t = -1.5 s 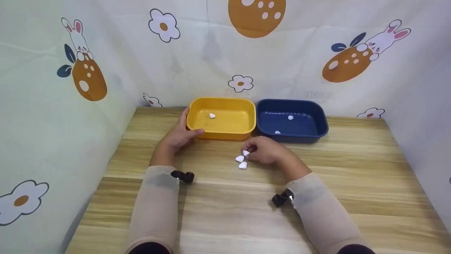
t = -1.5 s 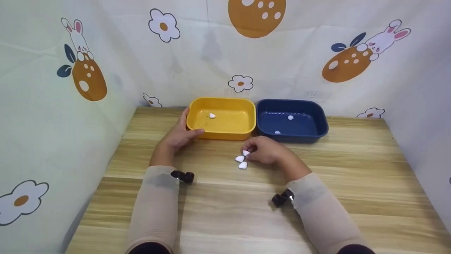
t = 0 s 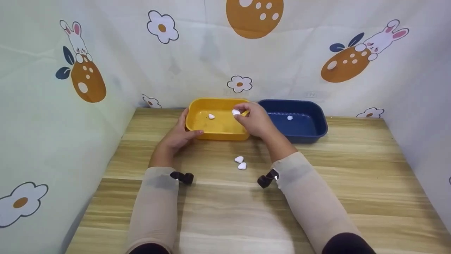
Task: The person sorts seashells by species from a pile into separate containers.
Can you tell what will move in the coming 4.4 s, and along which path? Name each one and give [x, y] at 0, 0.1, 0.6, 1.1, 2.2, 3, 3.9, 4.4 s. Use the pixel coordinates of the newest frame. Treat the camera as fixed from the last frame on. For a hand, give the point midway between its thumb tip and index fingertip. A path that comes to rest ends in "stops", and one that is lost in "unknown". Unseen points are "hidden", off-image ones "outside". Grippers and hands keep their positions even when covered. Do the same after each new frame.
small white seashell: [236, 112] [236, 112] [240, 120] [245, 128] stops
small white seashell: [242, 166] [242, 166] [242, 166] [242, 166] [241, 167] [242, 166] [240, 157] [243, 142]
right hand: [232, 115] [231, 114] [234, 129] [240, 149] [239, 170] [239, 170] [238, 161] [240, 145]

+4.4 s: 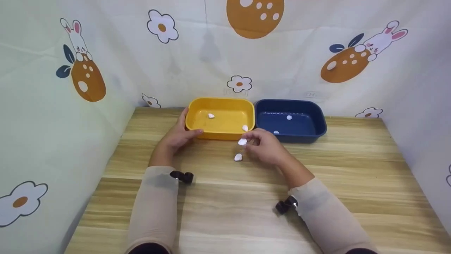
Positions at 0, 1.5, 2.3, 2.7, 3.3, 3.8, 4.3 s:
small white seashell: [242, 142] [239, 117] stops
right hand: [240, 145] [233, 134] [234, 149] [233, 158] [234, 161] [233, 163] [233, 159]

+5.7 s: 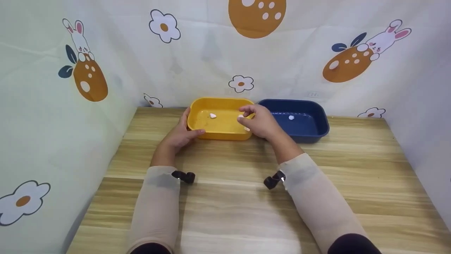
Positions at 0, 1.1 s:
right hand: [235, 118] [263, 129]

